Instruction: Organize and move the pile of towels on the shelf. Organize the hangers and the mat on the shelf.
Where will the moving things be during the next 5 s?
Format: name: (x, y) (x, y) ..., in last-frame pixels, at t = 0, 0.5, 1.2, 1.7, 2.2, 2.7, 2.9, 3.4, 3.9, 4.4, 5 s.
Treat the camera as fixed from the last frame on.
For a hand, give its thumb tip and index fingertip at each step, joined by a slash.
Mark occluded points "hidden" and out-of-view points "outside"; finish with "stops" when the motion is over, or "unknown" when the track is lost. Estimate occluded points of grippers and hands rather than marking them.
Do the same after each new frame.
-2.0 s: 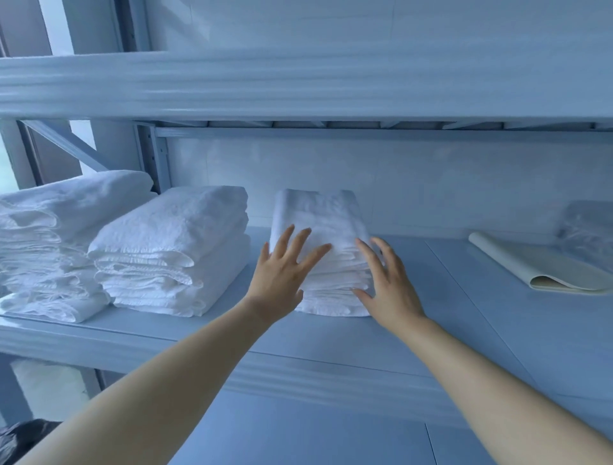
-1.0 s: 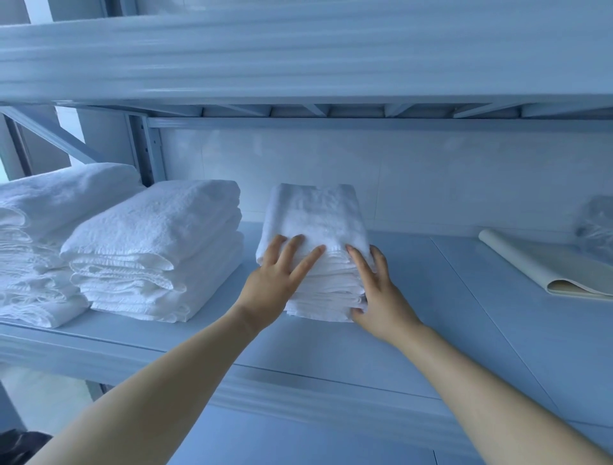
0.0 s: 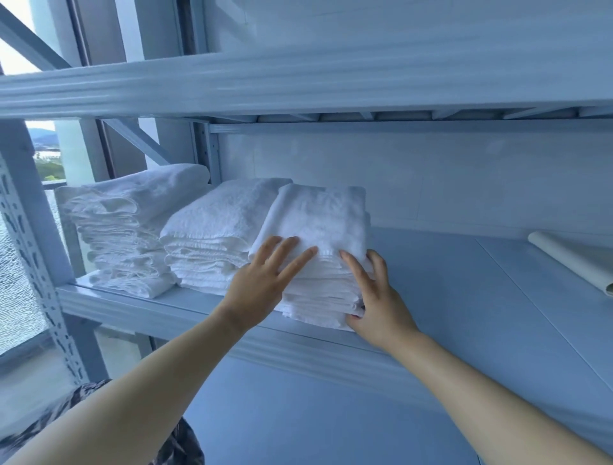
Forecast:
small stack of folded white towels: (314, 253) (316, 254) (314, 254) (317, 254) (313, 251) (290, 250) (290, 250) hidden hidden hidden hidden
left hand: (268, 291)/(309, 244) (302, 299)/(315, 234) (314, 275)/(313, 235) (314, 247)/(316, 226) (342, 247)/(346, 231) (487, 266)/(477, 251) outside/(612, 274) outside unknown
right hand: (349, 314)/(340, 253) (333, 280)/(339, 228) (325, 261)/(334, 238) (320, 255)/(318, 234) (347, 256)/(346, 233) (511, 276)/(502, 253) outside outside unknown

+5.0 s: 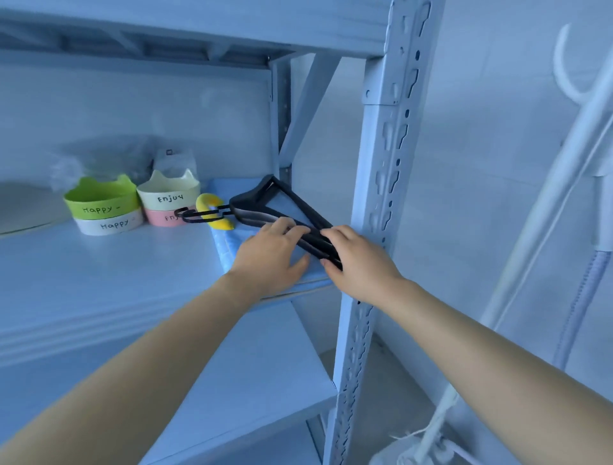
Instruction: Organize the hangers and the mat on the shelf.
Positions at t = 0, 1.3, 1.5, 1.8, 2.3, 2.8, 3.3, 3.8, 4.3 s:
bunch of black hangers: (283, 219) (274, 209) (273, 207) (272, 202) (267, 196) (266, 189) (258, 185) stops
folded blue polka-dot mat: (268, 235) (270, 234) (270, 232) (268, 228) (266, 220) (263, 214) (258, 209) stops
left hand: (310, 251)/(308, 223) (308, 272)/(286, 241) (301, 269)/(284, 240) (298, 259)/(280, 236) (290, 249)/(274, 228) (281, 239)/(268, 220) (275, 231)/(262, 214) (274, 228)/(261, 212) (272, 228)/(258, 211)
right hand: (322, 255)/(321, 226) (320, 267)/(324, 233) (318, 261)/(324, 229) (309, 252)/(319, 220) (302, 243)/(311, 214) (293, 230)/(303, 205) (287, 227)/(295, 202) stops

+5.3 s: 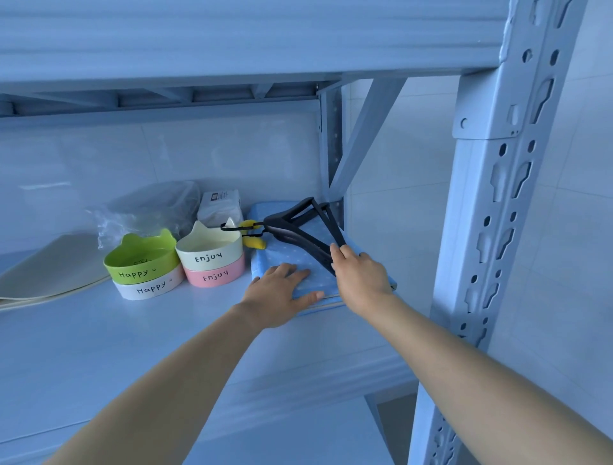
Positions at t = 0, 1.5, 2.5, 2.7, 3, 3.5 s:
bunch of black hangers: (300, 232) (291, 216) (301, 217) (302, 218) stops
left hand: (320, 293)/(308, 269) (293, 231)/(300, 232) (302, 232)/(309, 231) (300, 235)/(311, 229) (295, 232)/(310, 226) (293, 234)/(304, 217)
right hand: (342, 269)/(335, 238) (312, 243)/(318, 237) (321, 241)/(328, 229) (328, 249)/(334, 241) (330, 246)/(336, 246) (324, 245)/(332, 237)

